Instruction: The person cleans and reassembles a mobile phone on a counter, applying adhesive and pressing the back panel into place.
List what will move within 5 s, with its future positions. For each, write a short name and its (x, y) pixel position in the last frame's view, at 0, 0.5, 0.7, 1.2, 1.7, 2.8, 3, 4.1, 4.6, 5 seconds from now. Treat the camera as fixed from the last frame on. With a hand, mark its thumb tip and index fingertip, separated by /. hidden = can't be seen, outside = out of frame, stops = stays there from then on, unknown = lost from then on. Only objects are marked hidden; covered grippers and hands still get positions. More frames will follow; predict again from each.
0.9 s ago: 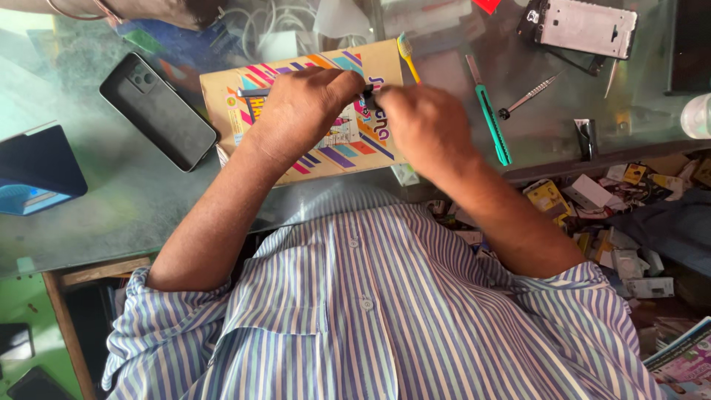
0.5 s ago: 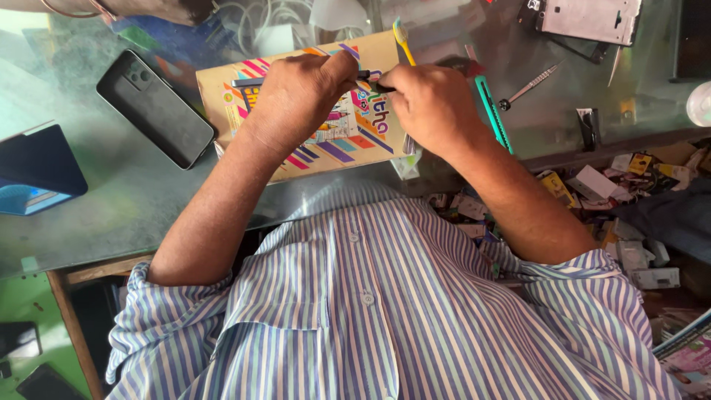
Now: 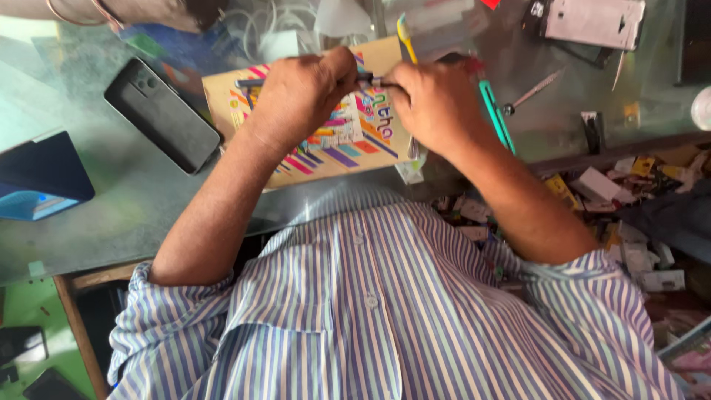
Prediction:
dark blue smartphone body: (306, 81) (310, 83) (306, 83) (302, 79) (320, 83) (311, 97) (308, 83) (313, 64) stops
black cracked phone panel: (435, 72) (429, 80) (441, 83) (407, 94) (393, 93) (351, 59) (363, 68) (327, 69) (354, 80) (349, 84)
left hand: (358, 82)/(340, 75) (360, 79)/(334, 78) (358, 77)/(332, 77) (350, 72)/(313, 74) (345, 66)/(306, 69) (323, 70)/(315, 51) (311, 67)/(310, 60) (299, 39)/(318, 46) (294, 33)/(309, 34) (287, 34)/(300, 51)
right hand: (389, 91)/(392, 84) (389, 79)/(396, 75) (385, 73)/(393, 71) (394, 72)/(402, 67) (397, 68)/(408, 67) (338, 70)/(338, 34) (365, 86)/(370, 62) (336, 81)/(333, 42) (381, 115)/(386, 81) (378, 109)/(390, 100)

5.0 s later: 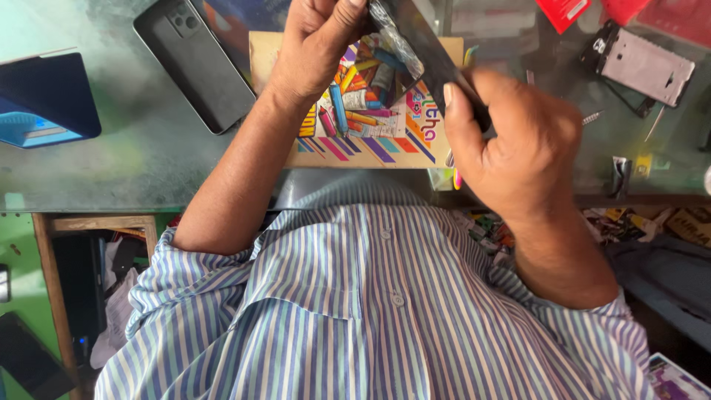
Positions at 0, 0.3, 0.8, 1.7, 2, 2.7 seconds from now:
dark blue smartphone body: (383, 36) (394, 36) (385, 28) (394, 35) (394, 35) (393, 24)
black cracked phone panel: (431, 61) (430, 80) (431, 79) (433, 70) (427, 65) (419, 78)
left hand: outside/(368, 16) (369, 0)/(376, 13) outside/(368, 32) outside/(371, 24) outside/(385, 1) outside
right hand: (453, 94)/(472, 87) (436, 112)/(455, 106) (433, 110)/(450, 95) (440, 106)/(461, 95) (445, 99)/(463, 91) (420, 115)/(430, 93)

